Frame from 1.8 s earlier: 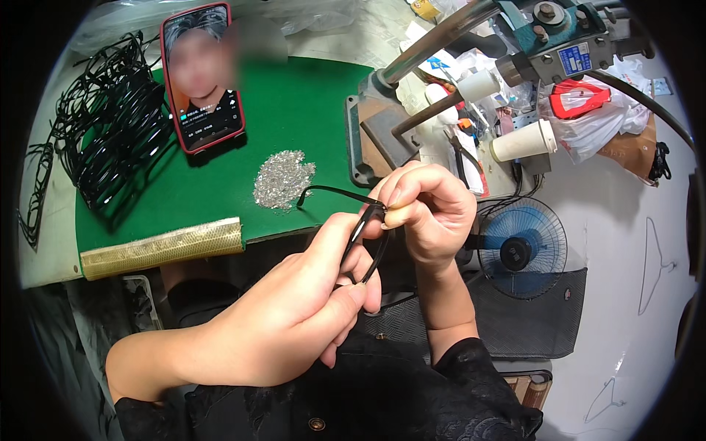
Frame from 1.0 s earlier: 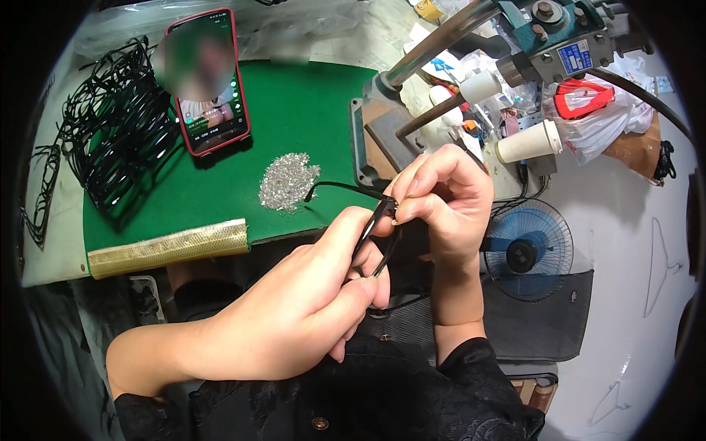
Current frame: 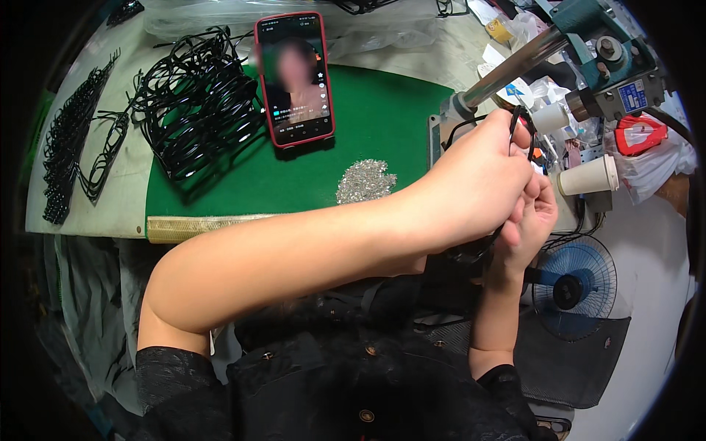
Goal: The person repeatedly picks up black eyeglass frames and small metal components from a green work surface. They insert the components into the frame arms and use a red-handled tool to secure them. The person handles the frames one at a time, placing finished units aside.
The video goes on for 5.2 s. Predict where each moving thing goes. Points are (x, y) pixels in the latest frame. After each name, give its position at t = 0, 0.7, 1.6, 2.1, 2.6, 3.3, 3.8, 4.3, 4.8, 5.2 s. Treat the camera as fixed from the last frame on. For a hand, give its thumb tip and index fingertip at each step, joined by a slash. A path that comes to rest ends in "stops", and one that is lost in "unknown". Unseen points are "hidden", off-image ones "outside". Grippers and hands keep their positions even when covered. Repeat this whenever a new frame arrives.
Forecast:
black eyeglass frame: (518, 165) (551, 162) (551, 167) (560, 168) (555, 161) (532, 139) (465, 189) (440, 199) (338, 171) (308, 178)
left hand: (536, 165)/(527, 155) (559, 144)/(556, 138) (572, 142)/(567, 136) (572, 143)/(568, 140) (567, 150)/(564, 144) (548, 162)/(542, 153) (465, 202)/(470, 191) (440, 213)/(447, 201) (345, 192)/(353, 170) (315, 197)/(319, 172)
right hand: (529, 181)/(518, 181) (535, 195)/(513, 176) (524, 197)/(508, 204) (623, 178)/(606, 174) unknown

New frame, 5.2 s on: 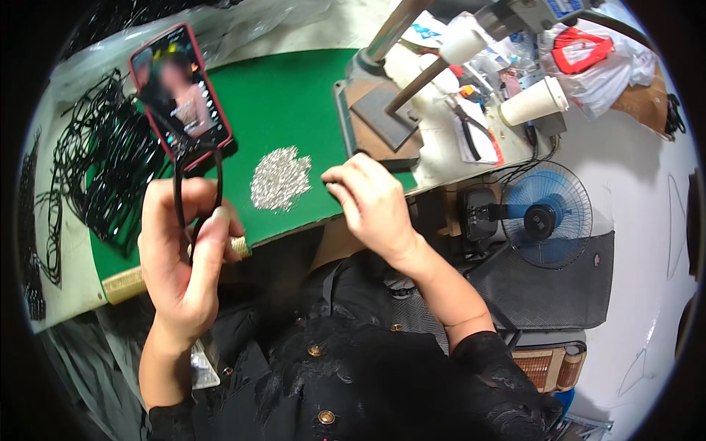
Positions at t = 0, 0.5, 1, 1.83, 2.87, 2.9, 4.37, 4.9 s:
black eyeglass frame: (199, 204) (202, 200) (282, 202) (398, 218) (448, 100) (446, 94) (475, 95) (456, 84)
left hand: (212, 220)/(206, 194) (212, 220)/(204, 187) (255, 235)/(252, 195) (402, 268)/(400, 192) (472, 70)/(461, 63) (476, 67)/(464, 59) (494, 74)/(490, 71) (483, 70)/(474, 63)
right hand: (337, 188)/(336, 179) (286, 133)/(295, 127) (284, 131)/(295, 127) (407, 176)/(414, 170) (462, 132)/(453, 125) (461, 133)/(453, 127) unknown

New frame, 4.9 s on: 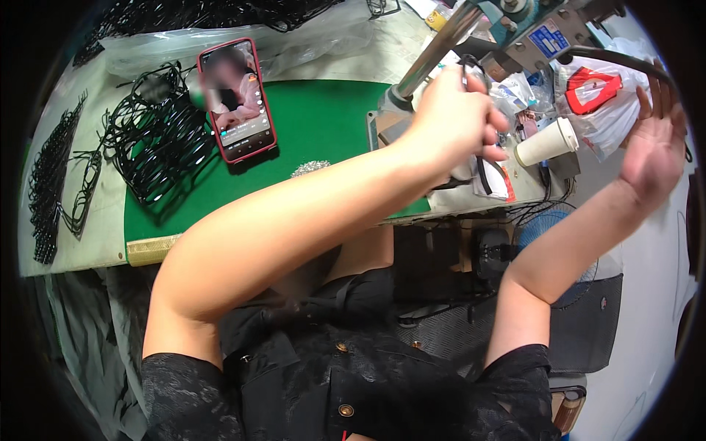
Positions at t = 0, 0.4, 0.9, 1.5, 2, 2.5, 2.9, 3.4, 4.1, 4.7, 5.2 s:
black eyeglass frame: (474, 121) (372, 167) (350, 180) (57, 222) (96, 189) stops
black eyeglass frame: hidden hidden hidden hidden hidden (125, 102) (74, 67) (136, 275) (248, 221) (257, 215) (264, 219)
left hand: (488, 106)/(482, 100) (382, 184)/(382, 171) (340, 186)/(340, 171) (64, 240)/(58, 239) (95, 210)/(71, 194) (121, 105)/(112, 107) (72, 70)/(70, 63) (113, 237)/(134, 266) (257, 242)/(259, 187) (260, 234)/(269, 185) (266, 238)/(276, 189)

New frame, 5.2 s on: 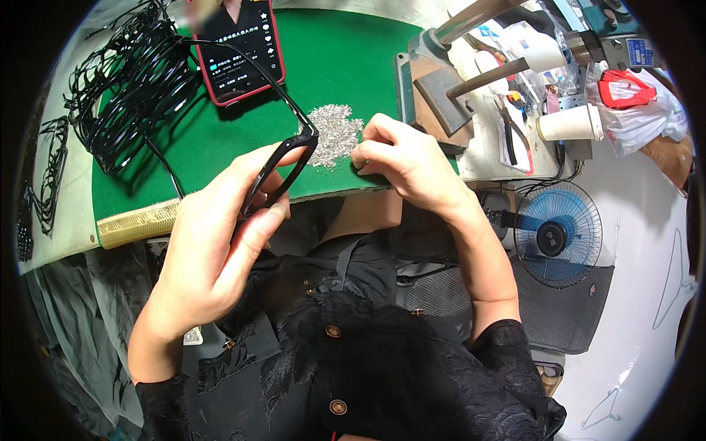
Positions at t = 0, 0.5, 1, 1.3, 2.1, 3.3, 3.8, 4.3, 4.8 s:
black eyeglass frame: (270, 185) (275, 183) (397, 197) (414, 213) (424, 222) (418, 200) (428, 195) (420, 190) (323, 154)
left hand: (273, 212)/(288, 142) (275, 214)/(288, 140) (417, 245)/(423, 167) (427, 252)/(429, 184) (424, 264)/(430, 199) (445, 236)/(438, 174) (446, 237)/(445, 167) (442, 229)/(441, 158) (358, 184)/(349, 109)
right hand: (367, 170)/(362, 160) (368, 165)/(374, 160) (465, 150)/(441, 145) (467, 165)/(451, 157) (462, 176)/(459, 169) (454, 145)/(464, 132) unknown

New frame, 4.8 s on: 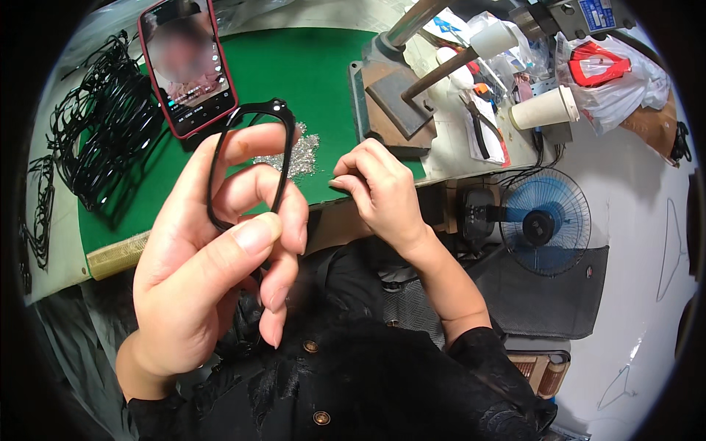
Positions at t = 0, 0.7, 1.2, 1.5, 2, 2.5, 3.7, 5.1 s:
black eyeglass frame: (249, 182) (347, 207) (369, 220) (366, 219) (402, 191) (417, 199) (477, 95) (506, 101)
left hand: (271, 209)/(280, 132) (367, 251)/(370, 167) (387, 259)/(390, 185) (382, 261)/(388, 187) (433, 223)/(426, 167) (444, 230)/(439, 178) (515, 62)/(492, 42) (525, 69)/(513, 60)
right hand: (344, 175)/(347, 170) (401, 149)/(395, 152) (418, 166)/(404, 157) (410, 169)/(401, 155) (446, 142)/(437, 131) (464, 158)/(458, 139) (491, 105)/(479, 106) unknown

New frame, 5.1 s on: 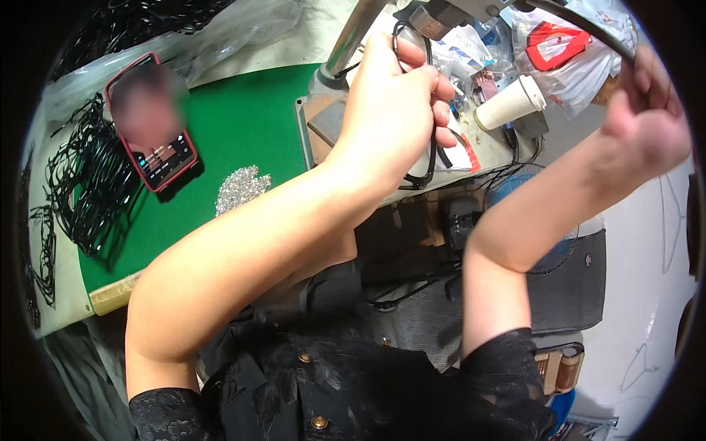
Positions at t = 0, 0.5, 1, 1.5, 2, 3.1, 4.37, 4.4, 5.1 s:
black eyeglass frame: (426, 108) (398, 95) (314, 138) (191, 158) (179, 156) (166, 221) (294, 260) (298, 248) (322, 257)
red-handled press lever: (596, 30) hidden (600, 6) stops
left hand: (439, 69)/(427, 63) (422, 59)/(407, 50) (312, 178)/(307, 153) (200, 200)/(205, 121) (195, 186)/(196, 106) (96, 206)/(118, 126) (299, 318)/(303, 215) (305, 312)/(310, 217) (316, 302)/(327, 223)

